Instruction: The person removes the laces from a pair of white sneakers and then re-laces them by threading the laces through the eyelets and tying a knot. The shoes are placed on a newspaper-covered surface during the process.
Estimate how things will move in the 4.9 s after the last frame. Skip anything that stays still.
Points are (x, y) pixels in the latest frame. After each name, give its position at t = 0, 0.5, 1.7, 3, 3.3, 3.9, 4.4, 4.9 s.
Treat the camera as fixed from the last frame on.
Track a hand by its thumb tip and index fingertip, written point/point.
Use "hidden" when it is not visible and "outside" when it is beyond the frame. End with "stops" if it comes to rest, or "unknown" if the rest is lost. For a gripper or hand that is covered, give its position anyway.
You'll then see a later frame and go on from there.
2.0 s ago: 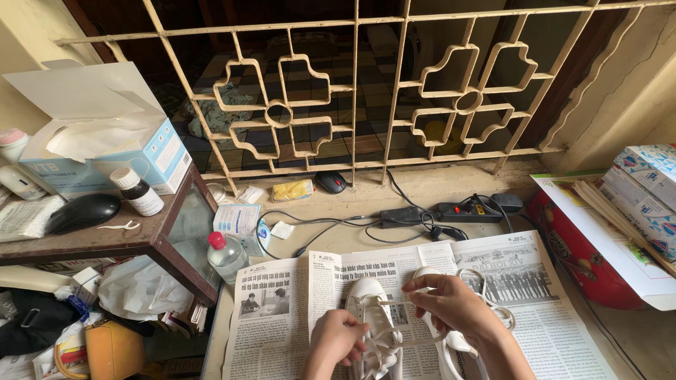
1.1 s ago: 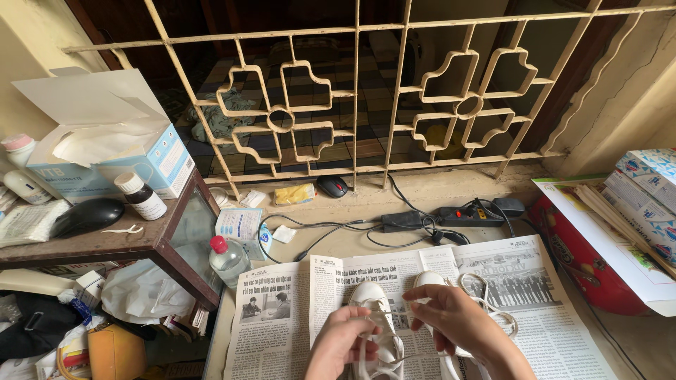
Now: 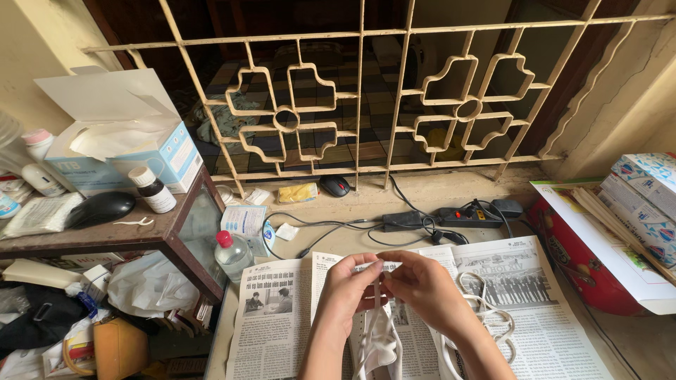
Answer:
white shoelace: (372, 317) (380, 308) (384, 269) (383, 274) (382, 270) (373, 277) (381, 289) (385, 289)
left hand: (379, 263)/(378, 261) (389, 255)/(386, 243) (393, 224)/(393, 209) (384, 198)/(390, 189) (378, 189)/(386, 178) (380, 191)/(388, 183) (401, 217)/(409, 209) (396, 219)/(401, 210)
right hand: (385, 282)/(375, 257) (382, 275)/(385, 229) (377, 276)/(369, 286) (379, 303)/(376, 322) (384, 292)/(381, 312) (371, 329)/(365, 347) (373, 358)/(361, 361) (374, 304)/(365, 321)

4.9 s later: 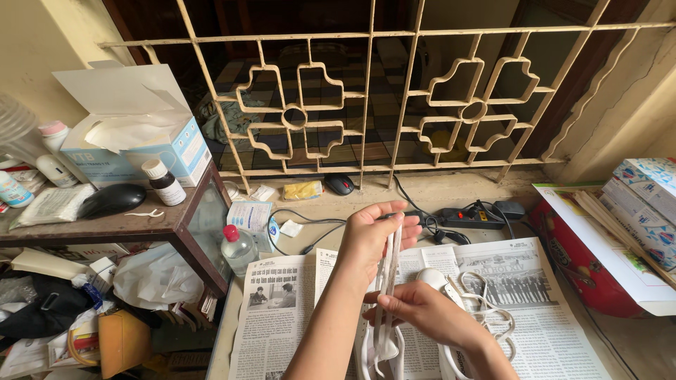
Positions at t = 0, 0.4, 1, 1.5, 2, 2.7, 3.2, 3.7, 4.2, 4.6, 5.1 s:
white sneaker: (377, 335) (377, 335) (377, 335) (377, 335) (377, 335) (377, 335) (377, 335) (377, 335) (377, 335) (375, 313) (376, 312)
white shoelace: (388, 283) (384, 295) (392, 322) (384, 319) (373, 327) (389, 347) (386, 345) (383, 349) (376, 344) (374, 339) (374, 334)
left hand: (400, 215)/(405, 206) (401, 224)/(410, 220) (402, 294)/(396, 281) (368, 257)/(386, 289) (376, 283)/(384, 295) (392, 314)/(398, 331) (372, 331)/(370, 339) (364, 312)/(357, 314) (364, 316)/(359, 317) (370, 315)/(353, 303) (367, 317)/(357, 307)
right hand: (377, 298)/(367, 315) (386, 297)/(368, 297) (397, 255)/(397, 279) (377, 284)/(369, 302) (371, 355)/(378, 362) (375, 296)/(373, 306) (378, 313)/(380, 323) (391, 310)/(394, 332) (383, 329)/(396, 346) (374, 286)/(376, 282) (364, 293)/(366, 293)

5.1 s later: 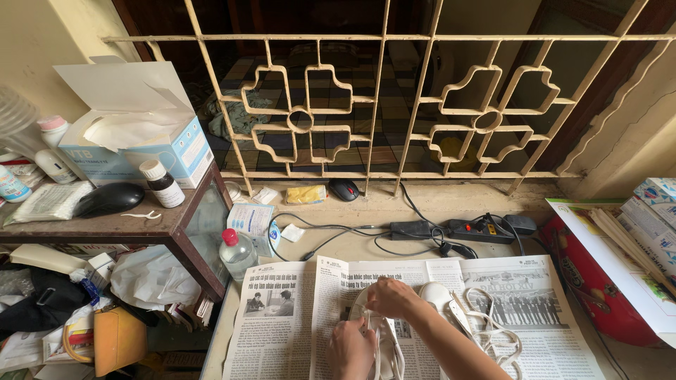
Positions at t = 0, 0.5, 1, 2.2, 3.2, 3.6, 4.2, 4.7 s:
right hand: (368, 305)/(371, 305) (364, 313)/(367, 307) (364, 306)/(367, 305) (367, 307)/(370, 304) (372, 298)/(378, 301) (377, 297)/(382, 301) (383, 303)/(384, 304) (383, 297)/(384, 297)

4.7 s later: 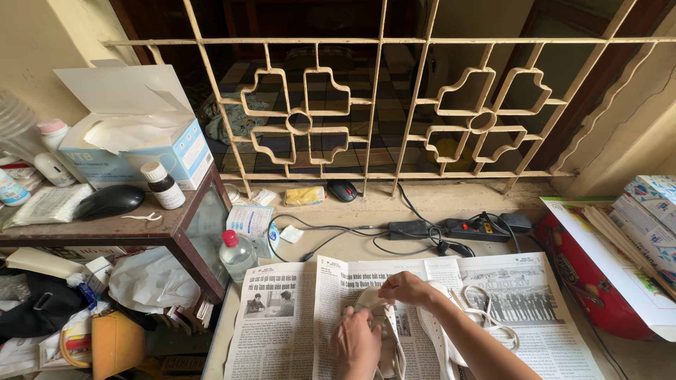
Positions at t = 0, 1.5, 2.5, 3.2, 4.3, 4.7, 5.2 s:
white shoelace: (376, 343) (386, 315) (374, 356) stops
right hand: (379, 294)/(380, 295) (393, 324)/(396, 315) (392, 324)/(401, 329) (391, 321)/(398, 327) (392, 319)/(395, 299) (393, 319)/(393, 297) (392, 319)/(394, 309)

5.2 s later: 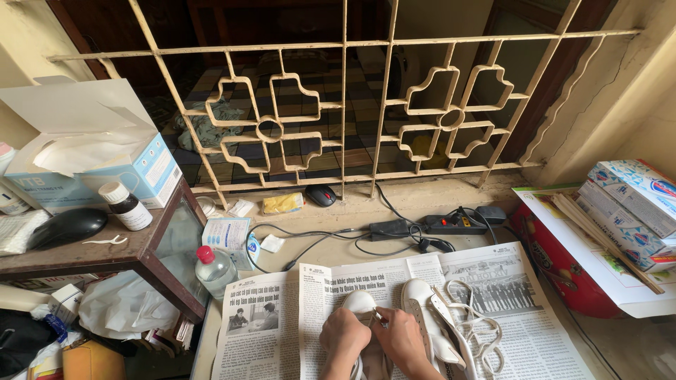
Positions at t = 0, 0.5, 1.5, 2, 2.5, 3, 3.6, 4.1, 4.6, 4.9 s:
left hand: (360, 333)/(350, 326) (359, 328)/(353, 328) (350, 321)/(349, 316) (347, 318)/(347, 314) (347, 314)/(346, 312) (344, 311)/(347, 309) (357, 323)/(348, 323) (357, 327)/(350, 325) (352, 320)/(349, 317) (348, 322)/(346, 315)
right hand: (376, 323)/(378, 313) (377, 322)/(374, 307) (374, 321)/(373, 306) (371, 319)/(366, 304) (364, 310)/(366, 305) (359, 310)/(363, 305) (354, 308)/(358, 308) (371, 299)/(366, 296) (374, 311)/(372, 297) (373, 314)/(375, 307)

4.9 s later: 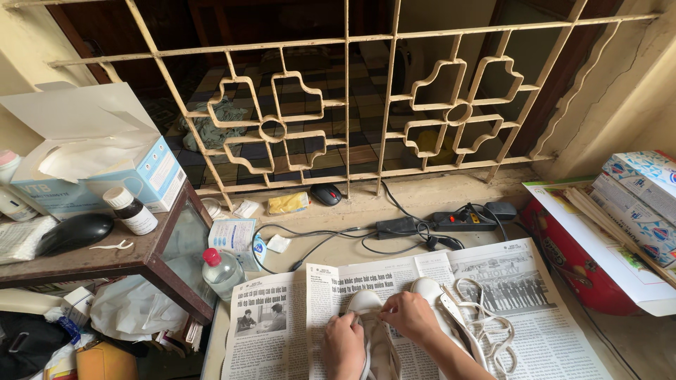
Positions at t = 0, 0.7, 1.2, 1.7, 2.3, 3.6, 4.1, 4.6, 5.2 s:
left hand: (355, 324)/(353, 316) (352, 323)/(351, 315) (350, 322)/(349, 316) (355, 328)/(351, 323) (359, 328)/(352, 322) (352, 328)/(346, 311) (353, 329)/(352, 316) (355, 331)/(351, 320) (364, 338)/(358, 337)
right hand: (381, 316)/(383, 309) (384, 319)/(386, 315) (385, 320)/(387, 311) (384, 320)/(385, 311) (366, 325)/(369, 327) (384, 307)/(382, 303) (378, 327)/(386, 311) (383, 324)/(383, 310) (365, 313)/(358, 308)

